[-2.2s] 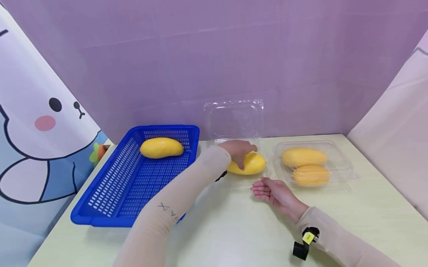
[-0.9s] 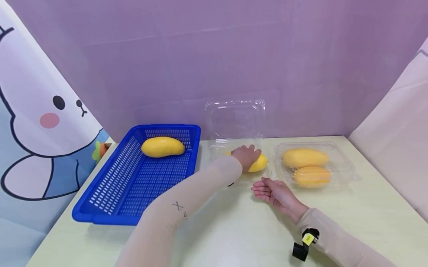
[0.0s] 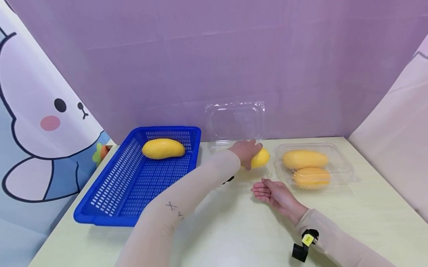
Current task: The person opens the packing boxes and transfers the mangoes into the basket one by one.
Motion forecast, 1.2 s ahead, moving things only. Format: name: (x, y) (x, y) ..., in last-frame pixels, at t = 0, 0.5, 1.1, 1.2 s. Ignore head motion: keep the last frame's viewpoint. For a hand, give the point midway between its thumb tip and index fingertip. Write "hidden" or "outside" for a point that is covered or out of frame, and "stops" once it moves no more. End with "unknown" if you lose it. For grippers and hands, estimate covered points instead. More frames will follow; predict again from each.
yellow mango: (252, 159) (250, 154) (245, 147) (243, 144)
left hand: (254, 160) (251, 154) (245, 147) (243, 145)

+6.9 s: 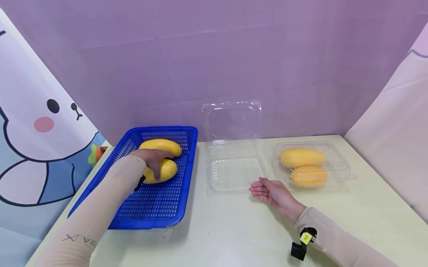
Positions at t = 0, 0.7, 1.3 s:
left hand: (165, 169) (167, 165) (171, 152)

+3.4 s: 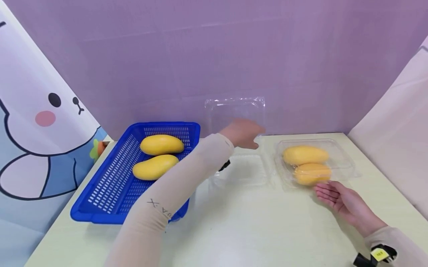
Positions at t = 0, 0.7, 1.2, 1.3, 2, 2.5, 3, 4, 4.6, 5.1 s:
left hand: (259, 142) (289, 156) (307, 168) (311, 169) (317, 178) (318, 174) stops
right hand: (326, 182) (341, 181) (340, 179) (339, 179) (338, 181) (339, 180) (338, 180) (336, 181) stops

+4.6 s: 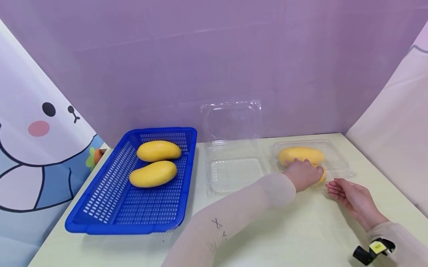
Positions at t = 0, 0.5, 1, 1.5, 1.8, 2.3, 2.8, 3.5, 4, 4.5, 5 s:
left hand: (316, 173) (314, 174) (314, 174) (311, 170) (313, 170) (306, 171) (304, 169) (304, 169) stops

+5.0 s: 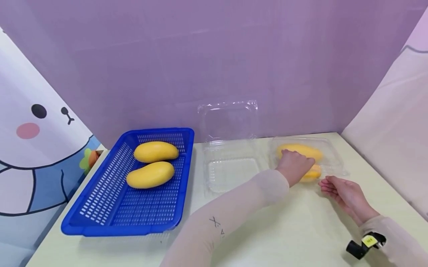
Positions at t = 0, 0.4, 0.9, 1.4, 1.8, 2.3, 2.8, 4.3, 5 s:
left hand: (303, 167) (305, 167) (317, 168) (329, 168) (332, 163) (338, 168) (337, 162) (305, 155) (285, 136)

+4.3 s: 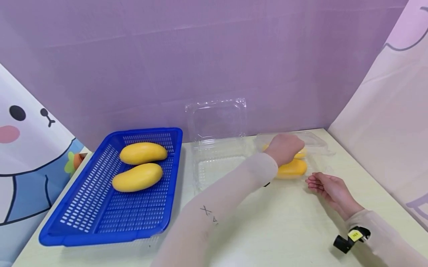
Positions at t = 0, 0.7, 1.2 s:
left hand: (293, 152) (273, 134) (266, 120)

